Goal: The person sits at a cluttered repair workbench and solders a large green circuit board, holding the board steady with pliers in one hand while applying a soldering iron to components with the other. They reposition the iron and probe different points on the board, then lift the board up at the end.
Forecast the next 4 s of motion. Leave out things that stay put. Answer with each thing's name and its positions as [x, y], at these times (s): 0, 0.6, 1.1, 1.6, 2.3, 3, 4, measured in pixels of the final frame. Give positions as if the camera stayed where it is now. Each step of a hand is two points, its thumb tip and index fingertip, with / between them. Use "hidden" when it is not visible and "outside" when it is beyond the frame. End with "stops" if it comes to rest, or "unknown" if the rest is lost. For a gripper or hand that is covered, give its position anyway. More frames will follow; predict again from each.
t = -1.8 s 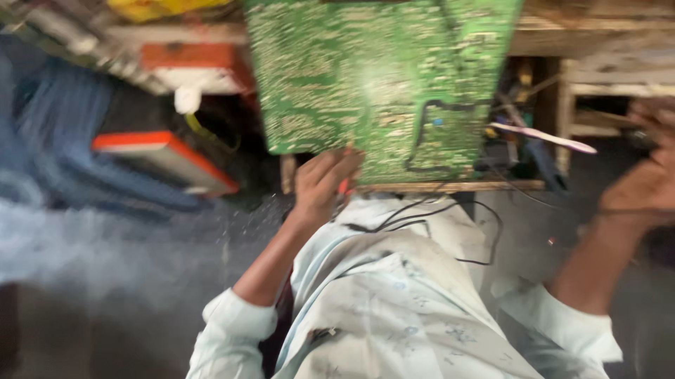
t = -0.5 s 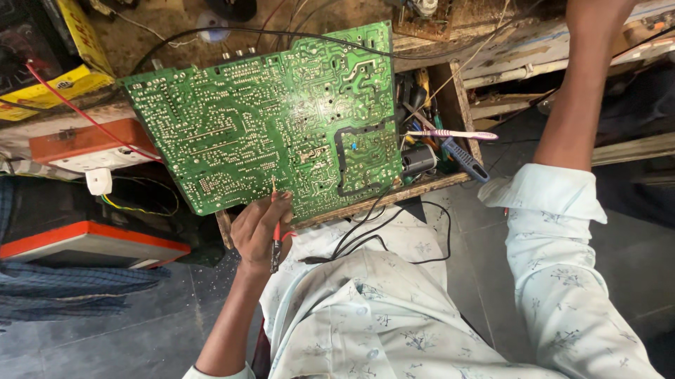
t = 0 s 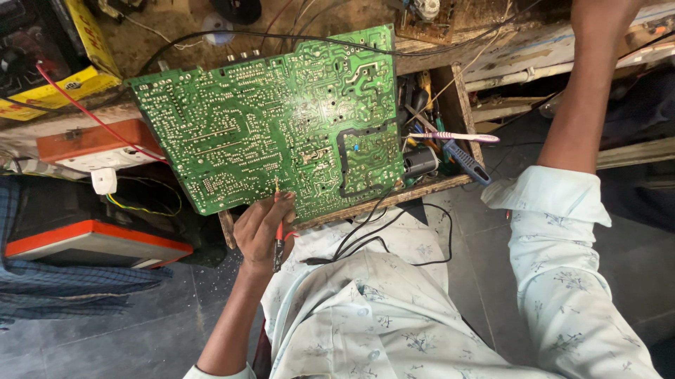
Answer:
slim dark metal-tipped hand tool: hidden hidden [360, 200] [343, 184] [345, 186] [355, 181] [340, 184]
left hand: [289, 207]/[285, 198] [297, 215]/[288, 201] [298, 213]/[291, 200] [295, 206]/[287, 193] [302, 210]/[293, 198] [305, 212]/[297, 196] [304, 204]/[297, 191]

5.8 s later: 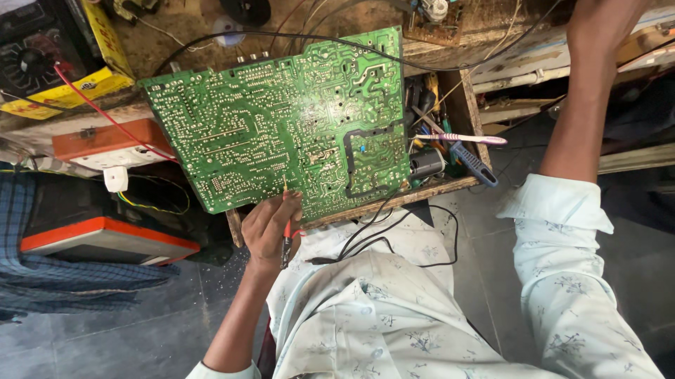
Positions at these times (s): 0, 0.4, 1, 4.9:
red test probe: [288, 226] [290, 227] [298, 221] [310, 175]
left hand: [295, 206]/[295, 196] [298, 205]/[297, 195] [310, 207]/[303, 192] [317, 177]/[307, 157]

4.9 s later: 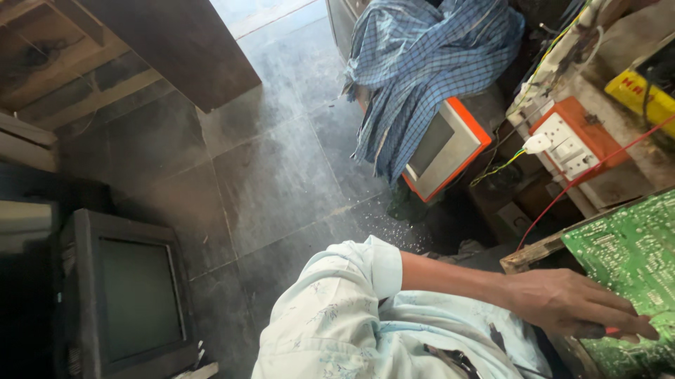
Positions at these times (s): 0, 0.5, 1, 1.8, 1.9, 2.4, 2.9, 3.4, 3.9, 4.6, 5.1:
red test probe: [612, 332] [615, 329] [603, 330] [583, 332] [584, 332] [581, 329] [576, 329] [573, 327] stops
left hand: [606, 337]/[647, 331] [603, 333]/[650, 330] [595, 334]/[649, 335] [600, 342]/[638, 338] [601, 342]/[638, 337] [598, 341]/[632, 333] [596, 340]/[628, 331] [591, 338]/[626, 332] stops

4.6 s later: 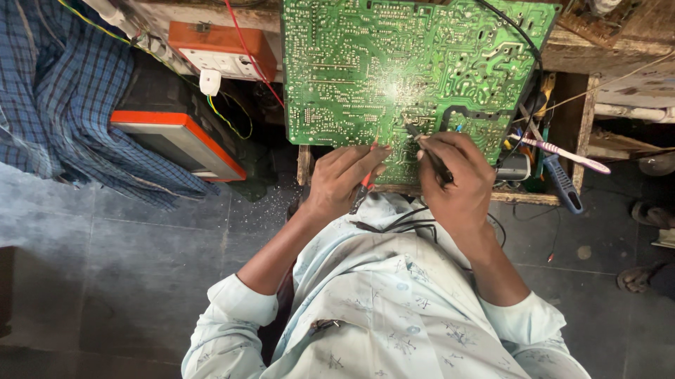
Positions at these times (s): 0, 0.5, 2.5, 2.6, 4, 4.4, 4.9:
slim dark metal-tipped hand tool: [429, 151] [433, 151] [582, 162] stops
left hand: [384, 170]/[386, 150] [382, 170]/[385, 148] [368, 165]/[375, 146] [368, 164]/[375, 145] [375, 165]/[379, 145] stops

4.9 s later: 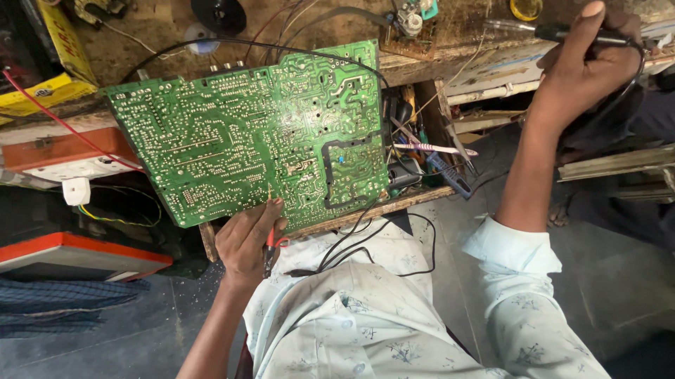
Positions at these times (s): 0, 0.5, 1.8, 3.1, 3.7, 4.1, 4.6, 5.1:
black-handled soldering iron: [559, 33] [551, 29] [572, 22] [592, 41] [564, 52] [564, 54] [592, 65] [460, 119]
right hand: [596, 15]/[571, 58] [588, 13]/[571, 47] [620, 5]/[593, 40] [647, 30]/[611, 50] [613, 35]/[593, 59] [616, 37]/[594, 64] [641, 59]/[609, 73] [497, 98]/[487, 116]

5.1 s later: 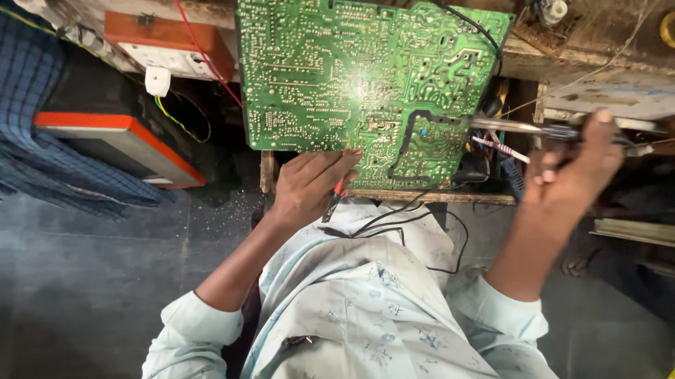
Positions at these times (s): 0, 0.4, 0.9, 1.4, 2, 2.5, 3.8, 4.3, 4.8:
black-handled soldering iron: [554, 132] [489, 127] [473, 128] [471, 129] [469, 134] [453, 151] [459, 158] [440, 174] [433, 177]
right hand: [607, 121]/[585, 137] [534, 105]/[521, 128] [516, 104]/[509, 133] [513, 107]/[502, 131] [509, 112]/[498, 134] [494, 142]/[482, 160] [497, 158]/[488, 163] [452, 189]/[464, 177] [441, 191]/[457, 181]

